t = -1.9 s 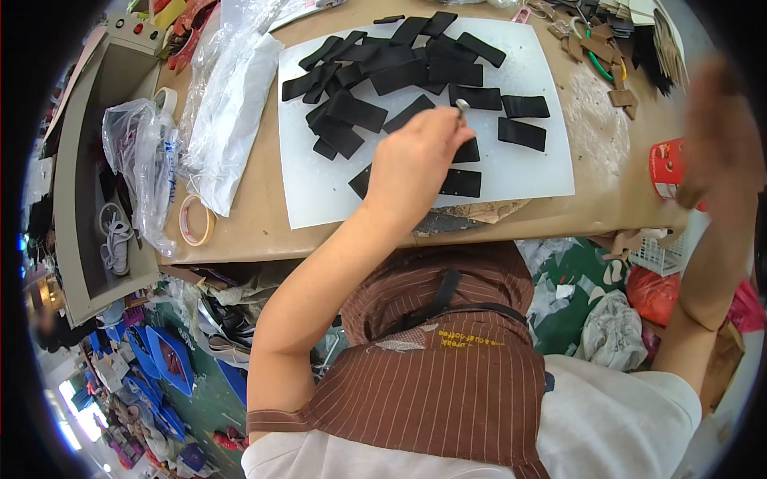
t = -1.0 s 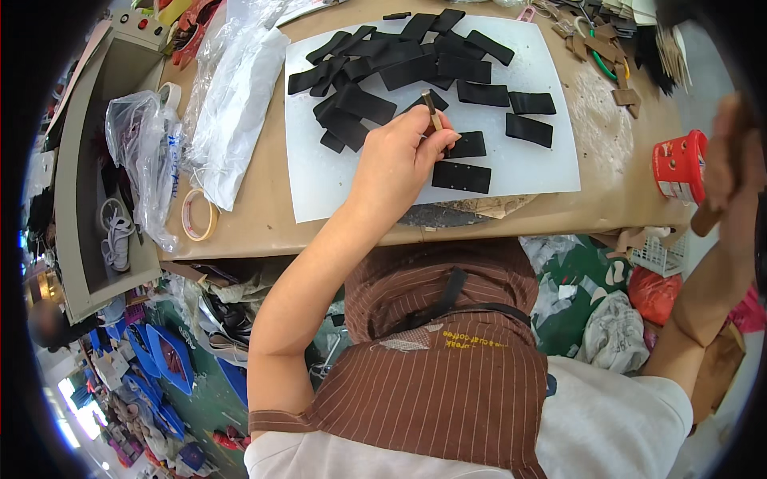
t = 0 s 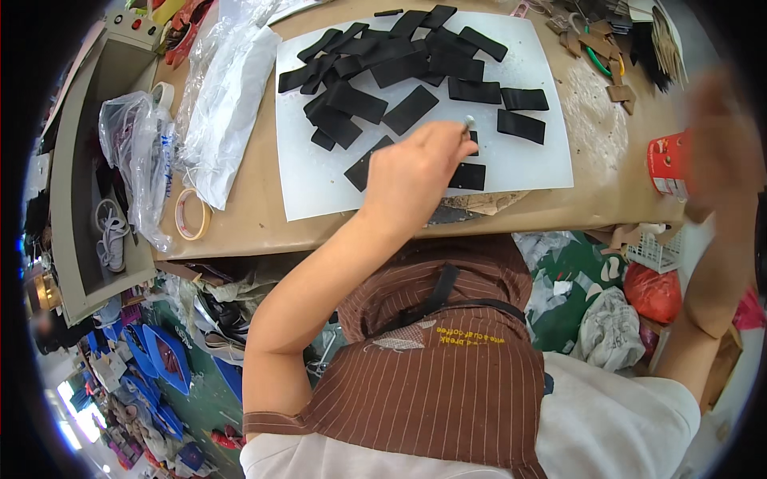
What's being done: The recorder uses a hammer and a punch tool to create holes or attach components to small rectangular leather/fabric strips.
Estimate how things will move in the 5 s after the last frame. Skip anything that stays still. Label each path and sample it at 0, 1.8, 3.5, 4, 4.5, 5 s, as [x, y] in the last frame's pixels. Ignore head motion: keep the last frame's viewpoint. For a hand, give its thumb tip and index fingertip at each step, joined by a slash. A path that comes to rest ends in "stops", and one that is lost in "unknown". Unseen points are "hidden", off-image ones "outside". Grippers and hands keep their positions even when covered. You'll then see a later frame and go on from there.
wooden-handled hammer: [713, 126] hidden [747, 200] [690, 124] [664, 118] [744, 150]
metal hole punch: [466, 128] [513, 86] [502, 97] [485, 49] [490, 64] [503, 68]
black rectangular strip: [525, 99] [525, 99] [525, 99] [510, 100] [512, 110] [516, 110]
left hand: [452, 146]/[438, 139] [517, 105]/[511, 104] [511, 121]/[502, 117] [511, 71]/[497, 76] [505, 81]/[498, 83] [510, 84]/[502, 83]

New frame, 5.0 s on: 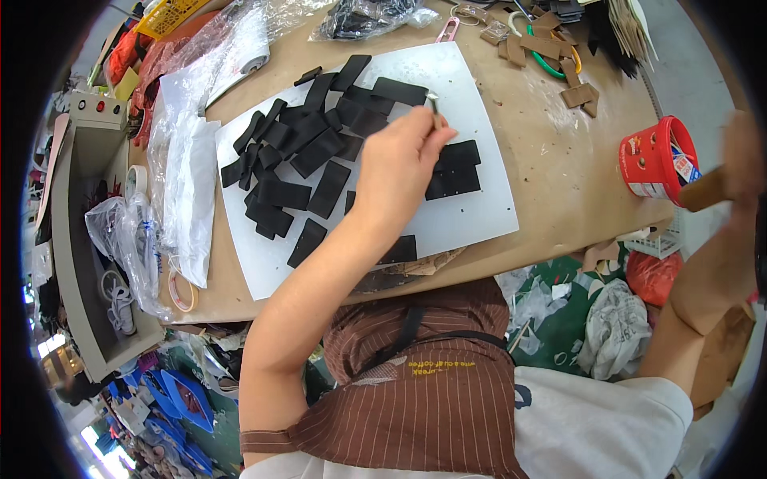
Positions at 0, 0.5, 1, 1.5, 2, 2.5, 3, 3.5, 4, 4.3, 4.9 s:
wooden-handled hammer: [717, 186] [675, 70] [680, 83] [711, 202] [672, 80] [569, 116] [594, 113] [565, 108] outside [529, 41] [576, 12]
metal hole punch: [435, 111] [422, 111] [412, 105] [421, 128] [437, 127] [455, 150] [342, 112] [358, 117] [399, 126] [367, 116] [344, 112]
black rectangular strip: hidden hidden hidden hidden hidden [374, 162] [374, 162] [387, 159] [399, 157] stops
left hand: [444, 129]/[436, 128] [443, 122]/[437, 129] [438, 121]/[421, 123] [437, 146]/[436, 146] [445, 141]/[437, 140] [458, 171]/[443, 166] [352, 115]/[356, 117] [372, 131]/[373, 130] [381, 138]/[377, 133] [382, 127]/[373, 130] [362, 122]/[355, 123]

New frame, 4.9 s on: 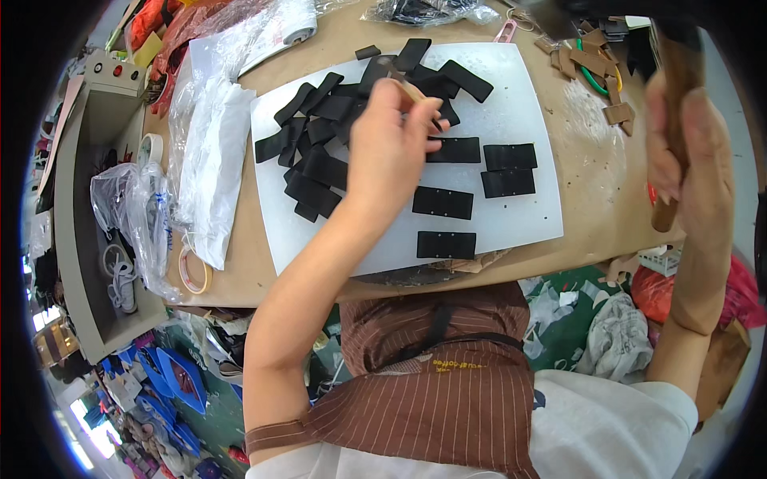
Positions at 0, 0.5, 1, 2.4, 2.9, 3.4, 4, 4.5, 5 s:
wooden-handled hammer: [681, 66] [655, 112] [749, 204] [620, 189] [610, 214] stops
metal hole punch: [411, 93] [427, 118] [430, 120] [309, 185] [410, 233] [374, 154] [373, 203] [386, 180] [360, 154]
black rectangular strip: [386, 175] [386, 175] [386, 175] [386, 175] [386, 175] [386, 175] [384, 235] stops
black rectangular strip: hidden hidden hidden hidden hidden hidden [487, 177] [495, 200] [494, 200]
black rectangular strip: hidden hidden hidden hidden hidden hidden hidden [492, 136] [523, 142]
left hand: [430, 107]/[421, 107] [436, 136]/[436, 135] [437, 140]/[436, 138] [313, 183]/[319, 180] [421, 243]/[416, 236] [407, 189]/[376, 184] [382, 226]/[381, 190] [387, 187]/[367, 195] [362, 171]/[356, 152]
right hand: [632, 133]/[621, 143] [663, 134]/[645, 172] unknown

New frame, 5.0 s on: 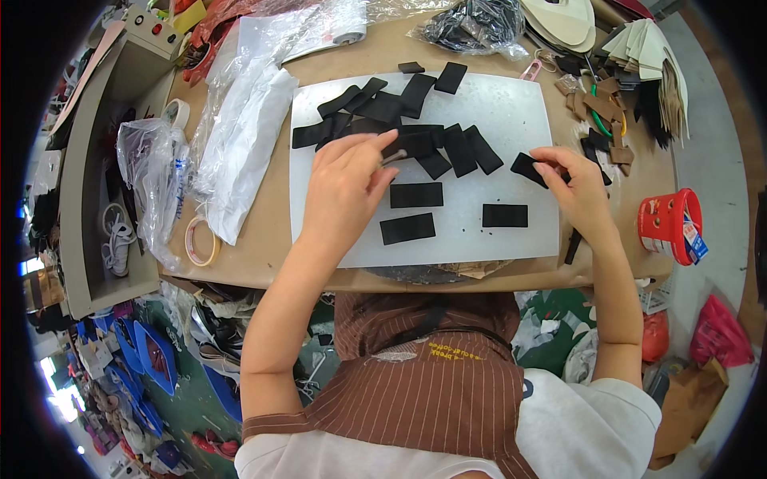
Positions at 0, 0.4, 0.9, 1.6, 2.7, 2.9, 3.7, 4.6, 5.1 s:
wooden-handled hammer: [574, 244] [574, 244] [574, 244] [574, 244] [622, 179] [601, 96] [657, 64] [668, 77] [612, 48]
metal hole punch: [393, 157] [406, 115] [407, 143] [392, 168] [410, 104] [407, 106] [421, 101] [418, 117] [429, 111]
black rectangular strip: [532, 169] [528, 165] [522, 160] hidden [519, 159] stops
black rectangular strip: [483, 150] [483, 150] [483, 150] [485, 164] [481, 175] stops
black rectangular strip: [459, 150] [476, 114] [490, 128] stops
left hand: [392, 172]/[391, 154] [391, 133]/[397, 112] [392, 156]/[414, 134] [398, 190]/[398, 165] [421, 113]/[422, 116] [419, 116]/[417, 120] [431, 111]/[426, 115] [429, 131]/[426, 131] [441, 129]/[432, 119]
right hand: [539, 166]/[537, 151] [480, 142]/[474, 122] [527, 163]/[522, 152] [507, 183]/[502, 172] [626, 199]/[613, 202] [621, 117]/[600, 125] [665, 40]/[641, 57] [678, 82]/[647, 86] [628, 63]/[600, 84]

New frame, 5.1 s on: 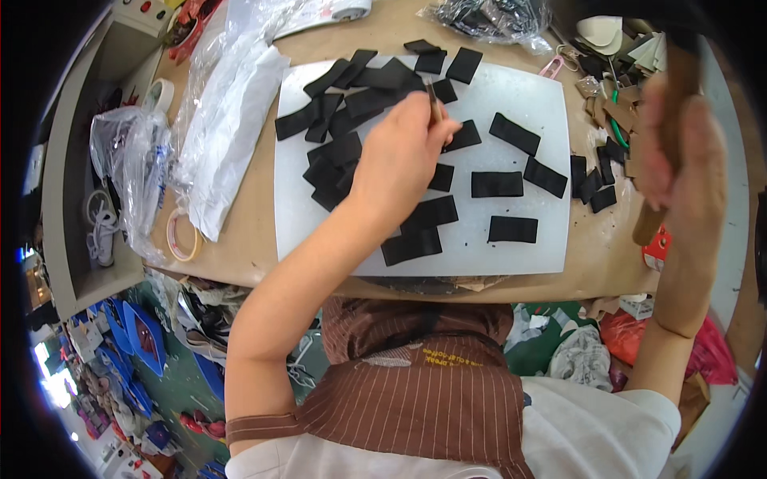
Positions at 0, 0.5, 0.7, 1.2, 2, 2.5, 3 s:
wooden-handled hammer: [679, 84] [715, 200] [707, 110] [614, 179] [613, 201] [520, 195] [694, 209]
metal hole punch: [435, 108] [469, 122] [393, 90] [386, 135] [394, 141] [412, 134] [411, 141]
black rectangular strip: [463, 135] [463, 135] [463, 135] [463, 135] [452, 153] stops
left hand: [447, 129]/[438, 117] [468, 142]/[458, 130] [429, 112]/[417, 110] [405, 148]/[396, 147] [399, 143]/[381, 151] [422, 155]/[416, 153] [420, 159]/[419, 151]

